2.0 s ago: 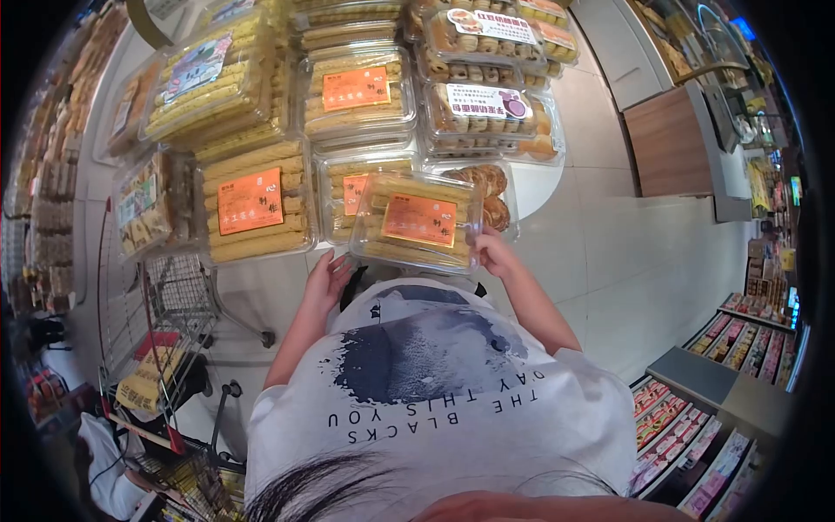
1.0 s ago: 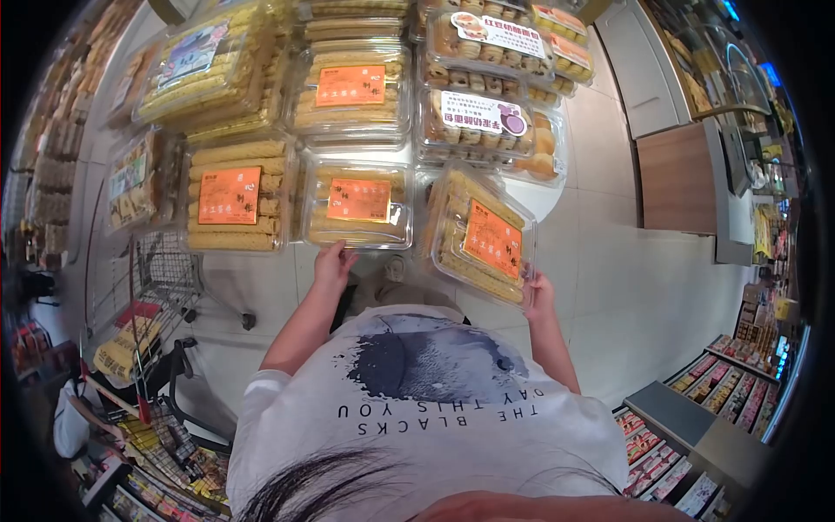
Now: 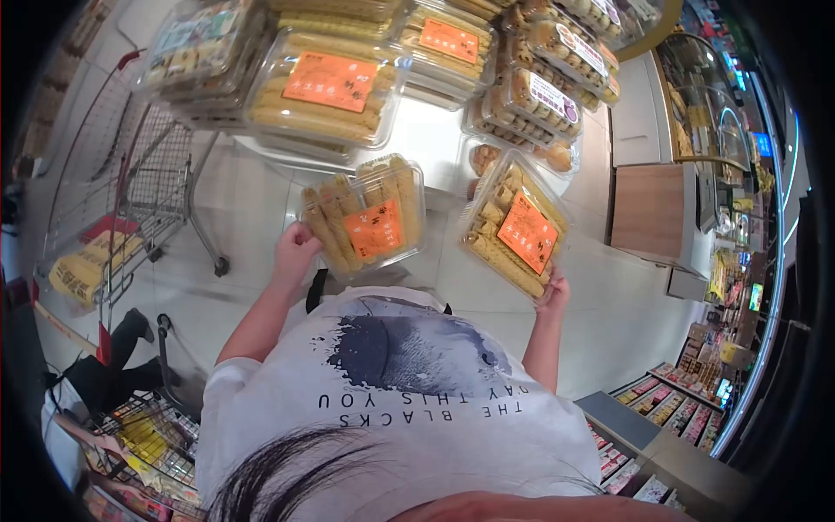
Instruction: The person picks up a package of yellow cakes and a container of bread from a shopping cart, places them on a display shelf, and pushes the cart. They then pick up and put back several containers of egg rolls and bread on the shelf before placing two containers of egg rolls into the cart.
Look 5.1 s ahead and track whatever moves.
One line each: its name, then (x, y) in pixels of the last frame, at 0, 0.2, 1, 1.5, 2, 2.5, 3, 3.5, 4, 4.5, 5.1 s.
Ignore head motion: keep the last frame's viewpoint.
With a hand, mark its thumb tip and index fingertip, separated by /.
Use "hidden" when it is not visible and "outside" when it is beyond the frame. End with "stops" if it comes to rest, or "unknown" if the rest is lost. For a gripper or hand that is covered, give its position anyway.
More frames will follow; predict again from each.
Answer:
clear egg roll box with orange label: (518, 227) (488, 238) hidden hidden hidden hidden hidden hidden hidden hidden hidden
clear egg roll box with orange label: (365, 219) (307, 250) (292, 330) (198, 313) (142, 281) (67, 200) (47, 182) (83, 165) (110, 164) (122, 164) (124, 170)
left hand: (315, 243)/(307, 244) (253, 261)/(242, 259) (257, 260)/(253, 257) (135, 332)/(109, 309) (129, 333)/(128, 302) (50, 253)/(60, 242) (35, 221)/(45, 217) (74, 193)/(81, 194) (105, 190)/(110, 191) (115, 192)/(117, 189) (136, 183)/(144, 189)
right hand: (554, 283)/(545, 254) (534, 287)/(524, 254) (350, 266)/(323, 243) (268, 244)/(260, 240) (191, 232)/(193, 217) (104, 132)/(103, 147) (66, 132)/(66, 143) (99, 126)/(103, 134) (124, 133)/(127, 145) (138, 138)/(139, 150) (125, 146)/(127, 140)

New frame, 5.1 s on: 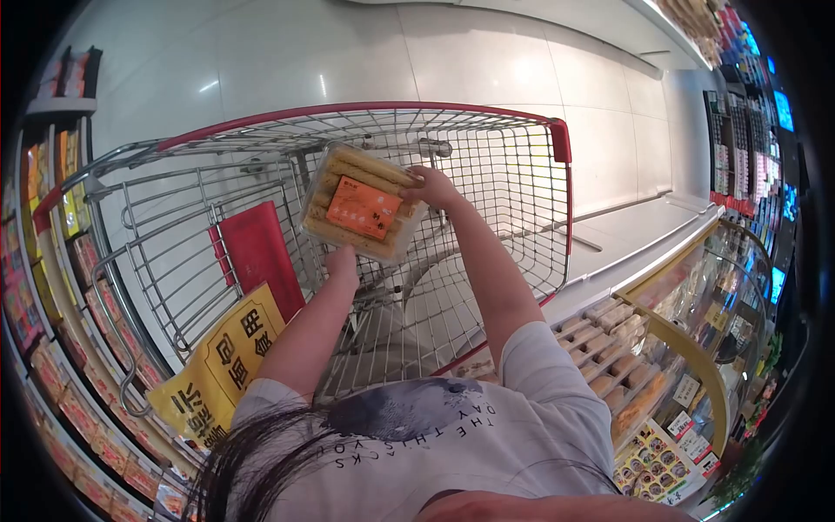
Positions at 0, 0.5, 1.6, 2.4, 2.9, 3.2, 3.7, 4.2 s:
clear egg roll box with orange label: (364, 205) (418, 208) (349, 200) (333, 187) stops
clear egg roll box with orange label: (501, 488) (501, 488) (501, 488) (501, 488) (501, 488) (501, 488) (483, 488) outside
left hand: (353, 247)/(347, 250) (357, 242)/(342, 235) (313, 229)/(311, 229) (484, 339)/(470, 292) (476, 499)/(477, 486) (482, 492)/(484, 474) (474, 510)/(473, 490) (482, 473)/(475, 470)
right hand: (405, 195)/(412, 171) (461, 224)/(462, 205) (392, 225)/(404, 208) (462, 429)/(467, 418) (428, 479)/(432, 471) (458, 492)/(454, 487) (476, 501)/(479, 490) outside/(486, 511)

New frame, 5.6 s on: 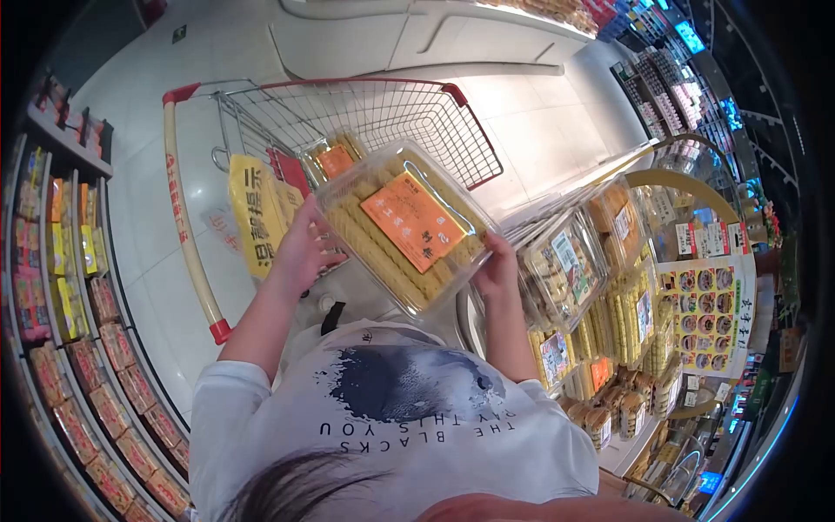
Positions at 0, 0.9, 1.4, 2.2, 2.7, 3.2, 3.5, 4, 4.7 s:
clear egg roll box with orange label: (407, 226) (343, 149) (333, 159) (352, 170) stops
clear egg roll box with orange label: (599, 373) (599, 373) (599, 373) (599, 373) (599, 373) (599, 373) (601, 373) (615, 385) (615, 463)
wire shopping cart with red trim: (333, 170) (333, 170) (333, 170) (371, 180) (397, 214) stops
left hand: (322, 204)/(339, 207) (335, 185)/(335, 194) (336, 208)/(332, 211) (390, 242)/(383, 232) (478, 348)/(486, 329) (499, 399)/(505, 388) (509, 389)/(514, 378) (512, 377)/(513, 371) (596, 396)/(588, 398)
right hand: (489, 233)/(471, 221) (379, 157)/(375, 156) (363, 168)/(364, 169) (492, 322)/(485, 315) (579, 432)/(576, 428) (590, 388)/(578, 382) (584, 383)/(581, 381) (597, 399)/(595, 399) (597, 493)/(599, 482)

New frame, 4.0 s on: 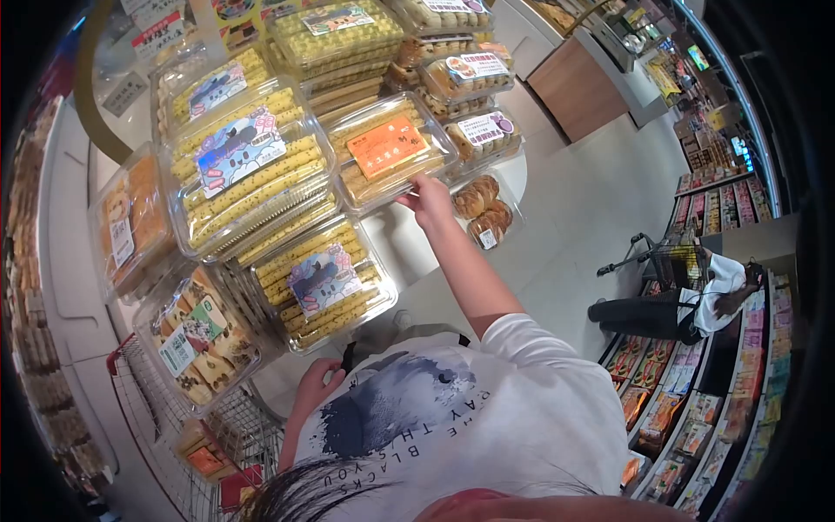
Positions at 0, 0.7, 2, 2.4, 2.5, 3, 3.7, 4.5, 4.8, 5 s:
clear egg roll box with orange label: (388, 147) (543, 154) (616, 168) (622, 174) (620, 175) (608, 167) (455, 181) (405, 157) (396, 160) (390, 163)
clear egg roll box with orange label: hidden (395, 149) (380, 142) (385, 135) (385, 135) (382, 155) (384, 148) hidden hidden hidden
left hand: (343, 375)/(338, 363) (383, 240)/(393, 233) (360, 157)/(362, 163) (363, 149)/(363, 154) (363, 147)/(364, 152) (373, 182)/(376, 186) (408, 216)/(419, 205) (374, 384)/(387, 359) (369, 415)/(378, 392) (368, 419)/(376, 398)
right hand: (411, 176)/(412, 176) (588, 189)/(571, 177) (634, 197)/(620, 182) (638, 204)/(624, 186) (635, 207)/(621, 189) (630, 197)/(615, 179) (515, 160)/(503, 162) (441, 176)/(443, 183) (428, 183)/(430, 189) (417, 185)/(415, 189)

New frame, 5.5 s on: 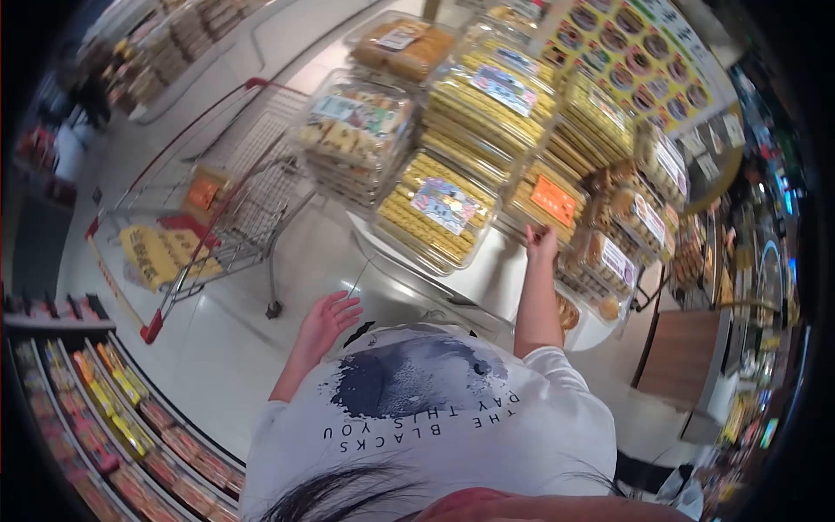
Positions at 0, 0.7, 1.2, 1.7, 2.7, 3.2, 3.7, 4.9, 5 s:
clear egg roll box with orange label: (205, 192) (205, 192) (205, 192) (201, 189) (188, 142) (327, 165) (488, 379) (531, 309) (525, 303)
clear container of swirled bread rolls: (566, 312) (566, 312) (566, 312) (566, 312) (566, 312) (566, 312) (566, 312) (560, 339) (560, 350)
left hand: (327, 297)/(347, 295) (233, 307)/(248, 299) (201, 208)/(201, 208) (203, 205)/(200, 216) (186, 179)/(200, 168) (267, 167)/(299, 157) (439, 346)/(454, 344) (496, 311)/(501, 315) (491, 307)/(494, 308)
right hand: (548, 223)/(545, 223) (501, 138)/(504, 130) (193, 160)/(201, 154) (224, 175)/(234, 169) (185, 137)/(190, 125) (371, 245)/(425, 217) (515, 424)/(537, 413) (562, 360)/(557, 356) (565, 372)/(561, 368)

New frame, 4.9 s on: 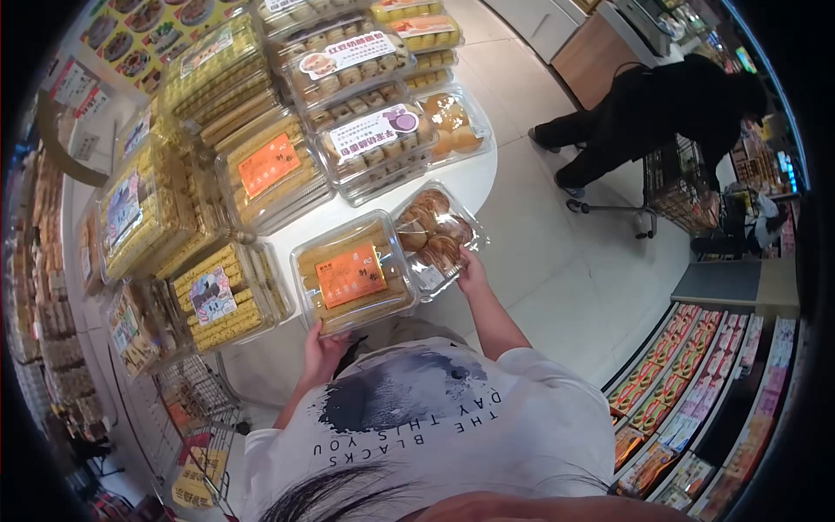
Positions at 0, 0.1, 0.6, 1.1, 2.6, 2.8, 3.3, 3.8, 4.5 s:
clear egg roll box with orange label: (352, 274) (348, 268) (332, 260) stops
clear container of swirled bread rolls: (436, 236) (450, 241) (499, 238) (464, 286) (189, 483) (178, 499) outside outside outside
left hand: (319, 322)/(333, 311) (319, 316)/(329, 306) (309, 297)/(315, 292) (312, 370)/(308, 368) (408, 485)/(413, 483) (410, 498)/(413, 497) outside outside outside
right hand: (463, 246)/(458, 245) (482, 248)/(476, 247) (538, 252)/(517, 247) (412, 263)/(387, 263) (168, 471)/(172, 476) (171, 497)/(174, 500) outside outside outside

